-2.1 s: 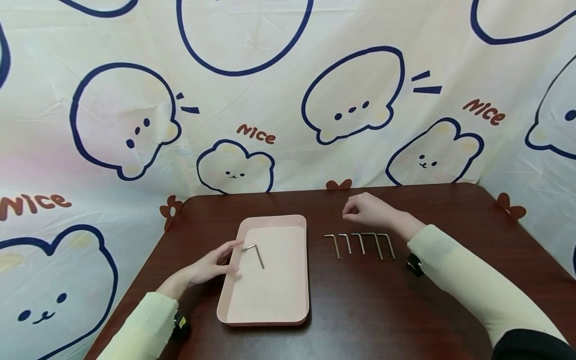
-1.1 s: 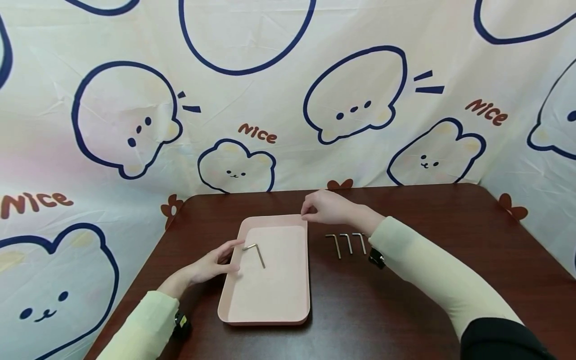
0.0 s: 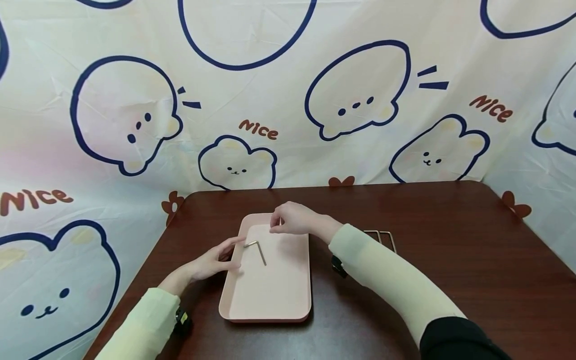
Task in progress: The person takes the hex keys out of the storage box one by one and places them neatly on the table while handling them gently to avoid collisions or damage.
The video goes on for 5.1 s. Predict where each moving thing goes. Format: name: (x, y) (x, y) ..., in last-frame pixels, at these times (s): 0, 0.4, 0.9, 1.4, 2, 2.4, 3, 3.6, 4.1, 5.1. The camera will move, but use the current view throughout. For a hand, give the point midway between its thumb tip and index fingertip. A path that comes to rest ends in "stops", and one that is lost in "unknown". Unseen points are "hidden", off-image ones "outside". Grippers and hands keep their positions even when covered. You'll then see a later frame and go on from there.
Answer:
L-shaped metal hex key: (260, 250) (260, 250) (260, 250) (261, 251) (269, 254) (272, 255) (269, 266) (273, 256) (284, 250) (315, 233)
right hand: (265, 233) (258, 238) (251, 245) (249, 247) (253, 252) (256, 253) (260, 254) (258, 245) (267, 236) (298, 223)

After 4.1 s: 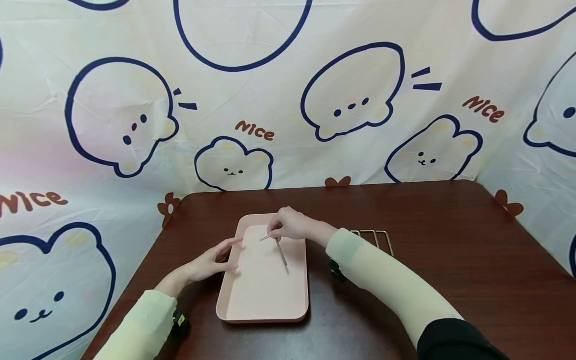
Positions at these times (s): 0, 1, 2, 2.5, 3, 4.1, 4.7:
L-shaped metal hex key: (281, 251) (312, 233) (361, 230) (383, 230) (397, 226) (406, 236) (408, 240)
right hand: (264, 237) (295, 223) (345, 219) (366, 217) (382, 215) (392, 225) (393, 230)

